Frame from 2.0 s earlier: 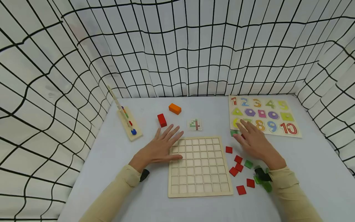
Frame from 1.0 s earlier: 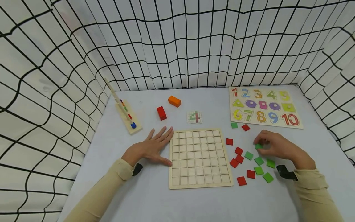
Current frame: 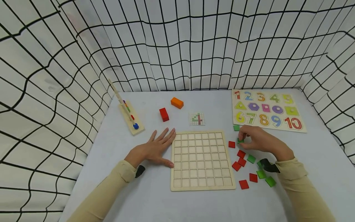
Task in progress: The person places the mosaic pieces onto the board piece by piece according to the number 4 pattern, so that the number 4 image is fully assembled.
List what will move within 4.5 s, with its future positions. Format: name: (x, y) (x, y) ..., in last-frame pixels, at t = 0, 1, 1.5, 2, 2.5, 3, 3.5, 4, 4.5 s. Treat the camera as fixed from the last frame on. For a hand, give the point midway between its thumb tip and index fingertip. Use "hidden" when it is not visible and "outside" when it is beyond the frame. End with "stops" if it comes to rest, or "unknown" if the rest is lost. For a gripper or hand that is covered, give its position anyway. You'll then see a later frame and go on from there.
green square mosaic tile: (241, 141) (207, 138) stops
green square mosaic tile: (236, 128) (236, 128) (236, 128) (236, 128) (237, 128) (237, 128) (237, 128) (235, 130) (224, 133)
right hand: (233, 143) (200, 138) (198, 137) (200, 134) (214, 131) (227, 133) (232, 131) (226, 132) (217, 134)

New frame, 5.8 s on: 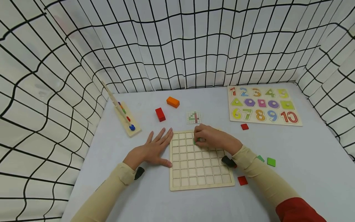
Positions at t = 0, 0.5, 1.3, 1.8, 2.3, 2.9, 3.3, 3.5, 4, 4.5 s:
lime green square mosaic tile: (271, 162) (271, 162) hidden hidden (272, 162) (262, 151) (243, 146) (234, 145) (213, 146) (192, 145)
right hand: (189, 144) (197, 143) (227, 149) (242, 155) (261, 165) (252, 156) (235, 151) (226, 149) (204, 150) (186, 149)

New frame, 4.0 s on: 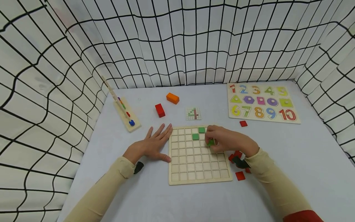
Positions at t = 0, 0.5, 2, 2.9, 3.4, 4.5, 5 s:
lime green square mosaic tile: (211, 142) (191, 141) (189, 144) stops
lime green square mosaic tile: (257, 165) (257, 165) (257, 165) (257, 165) (257, 165) (244, 153) (230, 149)
right hand: (203, 146) (185, 146) (203, 150) (244, 162) (246, 171) (234, 158) (222, 154)

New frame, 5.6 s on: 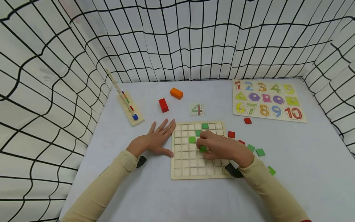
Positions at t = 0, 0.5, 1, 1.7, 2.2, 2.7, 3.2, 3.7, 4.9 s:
lime green square mosaic tile: (203, 149) (191, 147) (185, 149) stops
green square mosaic tile: (251, 148) (251, 148) (251, 148) hidden hidden (251, 148) (250, 148) (238, 146) (196, 151)
right hand: (196, 152) (184, 149) (178, 149) (204, 145) (224, 147) (239, 152) (241, 152) (230, 150) (189, 155)

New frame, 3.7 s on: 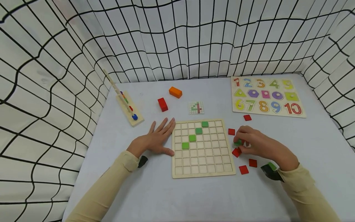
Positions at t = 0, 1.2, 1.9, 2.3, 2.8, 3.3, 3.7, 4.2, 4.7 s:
green square mosaic tile: (238, 143) (196, 150) (186, 154) stops
right hand: (230, 147) (189, 154) (179, 157) (181, 158) (198, 157) (218, 155) (241, 160) (257, 170) (257, 170)

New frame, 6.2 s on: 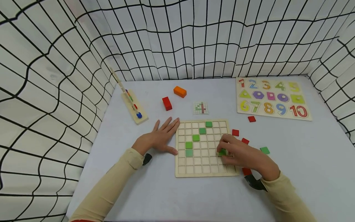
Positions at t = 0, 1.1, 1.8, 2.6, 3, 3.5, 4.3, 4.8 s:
lime green square mosaic tile: (222, 152) (198, 152) stops
green square mosaic tile: (265, 150) (265, 150) (265, 150) (265, 150) (265, 150) (259, 149) (234, 147) (215, 150)
right hand: (215, 156) (193, 161) (204, 154) (238, 151) (252, 154) (248, 153) (226, 151) (207, 153)

